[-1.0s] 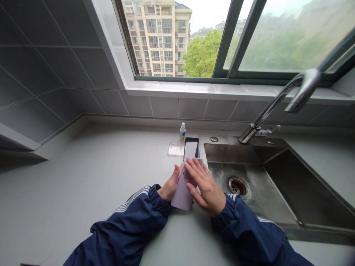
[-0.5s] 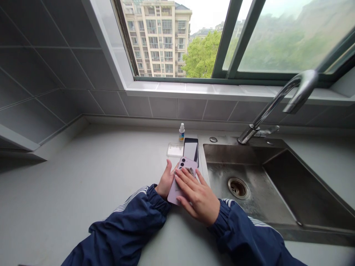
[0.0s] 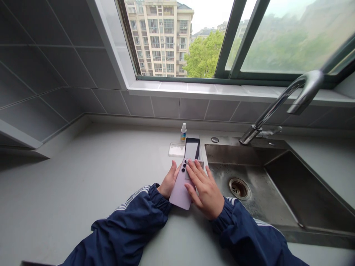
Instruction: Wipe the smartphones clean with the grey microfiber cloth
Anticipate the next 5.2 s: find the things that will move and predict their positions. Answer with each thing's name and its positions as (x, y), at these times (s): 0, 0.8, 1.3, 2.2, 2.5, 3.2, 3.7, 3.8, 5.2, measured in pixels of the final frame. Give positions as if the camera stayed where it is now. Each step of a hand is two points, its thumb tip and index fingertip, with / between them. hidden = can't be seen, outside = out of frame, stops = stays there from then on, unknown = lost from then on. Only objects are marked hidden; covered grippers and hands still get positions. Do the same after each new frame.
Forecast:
lilac smartphone: (183, 185) (173, 170) (174, 169) (178, 166) stops
grey microfiber cloth: (198, 164) (188, 177) (188, 175) (188, 186) (189, 189) (190, 187) (192, 181) (194, 181) (195, 173)
left hand: (174, 160)/(192, 161) (160, 156)/(185, 162) (169, 160)/(181, 157) (175, 159)/(180, 156) (176, 160)/(179, 157) (174, 160)/(181, 157) (171, 156)/(179, 157) (170, 156)/(179, 157) (179, 160)/(178, 158)
right hand: (188, 184)/(185, 167) (183, 200)/(171, 192) (187, 194)/(173, 187) (190, 185)/(187, 179) (190, 187)/(186, 179) (191, 186)/(187, 180) (193, 178)/(189, 171) (195, 176)/(190, 170) (203, 166)/(192, 163)

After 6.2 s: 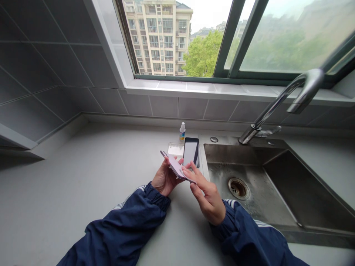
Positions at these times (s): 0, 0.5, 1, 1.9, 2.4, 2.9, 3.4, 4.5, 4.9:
lilac smartphone: (175, 166) (180, 172) (188, 187) (190, 191) (190, 191) (189, 191) (191, 193) (189, 188) (189, 187)
left hand: (168, 156)/(176, 158) (178, 169)/(184, 158) (184, 185)/(194, 165) (187, 188)/(197, 171) (188, 188)/(196, 170) (188, 186)/(196, 169) (192, 191)/(199, 169) (187, 184)/(194, 170) (187, 183)/(194, 169)
right hand: (192, 186)/(184, 172) (188, 197)/(180, 172) (189, 195)/(186, 167) (193, 187)/(188, 167) (195, 184)/(189, 169) (194, 181)/(190, 165) (198, 178)/(191, 163) (194, 180)/(188, 165) (194, 183)/(187, 170)

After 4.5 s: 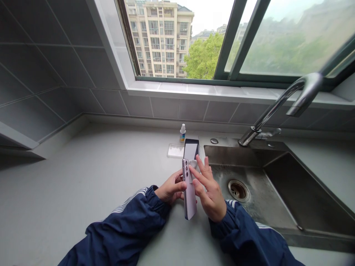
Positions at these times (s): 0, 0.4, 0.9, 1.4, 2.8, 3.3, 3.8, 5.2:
grey microfiber cloth: (193, 168) (192, 168) (192, 170) (192, 170) (191, 173) (193, 172) (193, 173) (185, 171)
left hand: (187, 186)/(195, 172) (187, 185)/(194, 171) (189, 187)/(196, 168) (189, 189)/(197, 169) (186, 188)/(200, 175) (186, 189)/(198, 174) (186, 187)/(197, 175) (181, 175)/(192, 166)
right hand: (194, 182)/(189, 167) (194, 185)/(187, 172) (197, 181)/(189, 174) (197, 181)/(189, 175) (192, 192)/(184, 177) (195, 190)/(188, 175) (197, 183)/(189, 176) (185, 212)/(182, 177)

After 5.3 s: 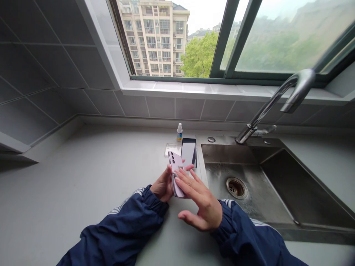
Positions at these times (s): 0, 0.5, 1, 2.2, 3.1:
lilac smartphone: (178, 174) (177, 172) (183, 161) (178, 175) hidden
grey microfiber cloth: (179, 175) (184, 180) (189, 185) (177, 177) (176, 187)
left hand: (170, 165)/(185, 162) (173, 163)/(176, 160) (161, 156)/(174, 149) (166, 159)/(188, 160) unknown
right hand: (179, 215)/(177, 180) (186, 190)/(181, 175) (191, 173)/(186, 169) (184, 193)/(174, 182) (188, 190)/(176, 190)

